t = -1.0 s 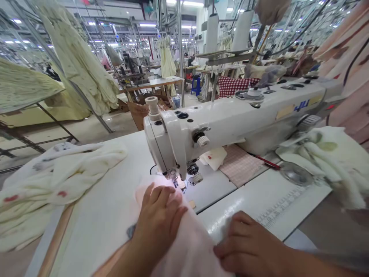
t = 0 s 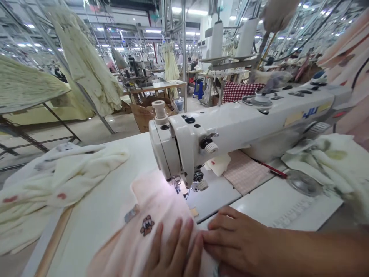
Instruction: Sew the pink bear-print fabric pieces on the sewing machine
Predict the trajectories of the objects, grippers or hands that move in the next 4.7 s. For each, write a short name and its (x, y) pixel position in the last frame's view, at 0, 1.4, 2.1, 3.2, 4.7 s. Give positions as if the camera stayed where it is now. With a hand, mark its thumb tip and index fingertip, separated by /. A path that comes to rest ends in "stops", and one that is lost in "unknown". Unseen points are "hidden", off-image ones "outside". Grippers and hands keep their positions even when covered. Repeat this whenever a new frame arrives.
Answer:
pink bear-print garment panel: (150, 231) (128, 207) outside outside outside
left hand: (198, 263)/(199, 235) (169, 201)/(175, 193) (149, 192)/(148, 190) (100, 161)/(97, 150) (165, 227)/(172, 228)
right hand: (219, 267)/(205, 250) (191, 208)/(185, 206) outside outside/(193, 230) outside

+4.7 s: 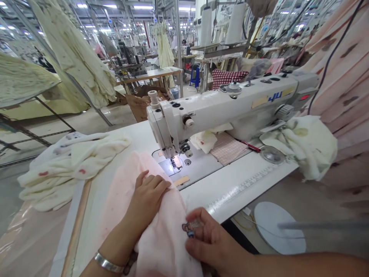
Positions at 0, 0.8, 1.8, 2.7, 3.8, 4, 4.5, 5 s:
pink bear-print garment panel: (147, 223) (142, 221) (144, 194) (142, 177) (125, 201) (126, 198) (133, 193) (132, 193)
left hand: (164, 185)/(170, 187) (165, 189)/(170, 192) (173, 178)/(177, 170) (165, 160)/(162, 166) (148, 209)/(156, 200) (167, 184)/(170, 186) (177, 181)/(182, 177) (173, 183)/(179, 176)
right hand: (188, 245)/(184, 225) (195, 221)/(189, 225) (188, 195)/(185, 194) (181, 172)/(177, 170) (189, 192)/(185, 188) (184, 181)/(179, 177) (185, 169)/(187, 171) (184, 160)/(185, 160)

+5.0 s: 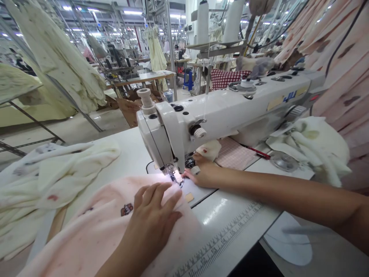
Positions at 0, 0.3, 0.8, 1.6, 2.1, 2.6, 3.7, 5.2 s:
pink bear-print garment panel: (118, 231) (120, 227) (119, 226) (114, 226) (117, 216) (155, 238) (182, 251) (182, 226)
left hand: (174, 208)/(181, 196) (169, 200)/(171, 204) (178, 204)/(182, 198) (172, 199)/(178, 187) (165, 189)/(171, 185) unknown
right hand: (184, 173)/(186, 172) (183, 173)/(185, 171) (186, 199)/(186, 197) (185, 167)/(185, 169) unknown

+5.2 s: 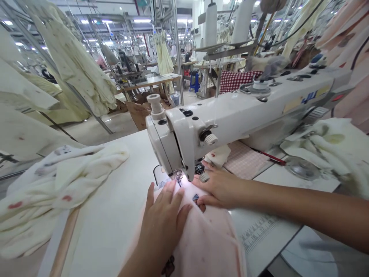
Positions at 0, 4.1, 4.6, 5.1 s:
right hand: (197, 203)/(192, 185) outside unknown

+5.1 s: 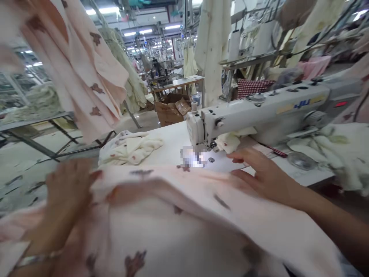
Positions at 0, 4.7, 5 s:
pink bear-print garment panel: (179, 223) (171, 168) (171, 168)
right hand: (237, 177)/(231, 169) (290, 167)/(283, 168) (285, 169)/(275, 158)

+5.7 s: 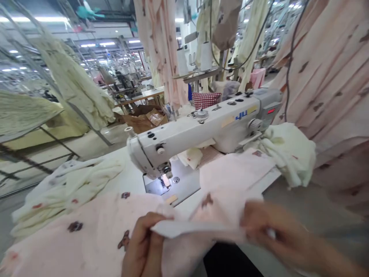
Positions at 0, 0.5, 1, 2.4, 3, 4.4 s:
pink bear-print garment panel: (86, 239) (73, 244) (81, 237) (118, 206) (125, 199) (73, 227)
rounded pink pocket piece: (205, 227) (160, 238) (159, 239) (160, 220) (160, 216) (151, 221)
left hand: (157, 222)/(162, 215) (149, 197)/(152, 203) (150, 202)/(158, 202) (172, 226)/(181, 214) (175, 224)/(174, 206) (149, 204)/(152, 196)
right hand: (244, 229)/(239, 234) (197, 252)/(194, 259) (196, 248)/(189, 248) (202, 222)/(199, 223) (205, 221)/(205, 223) (173, 211)/(179, 209)

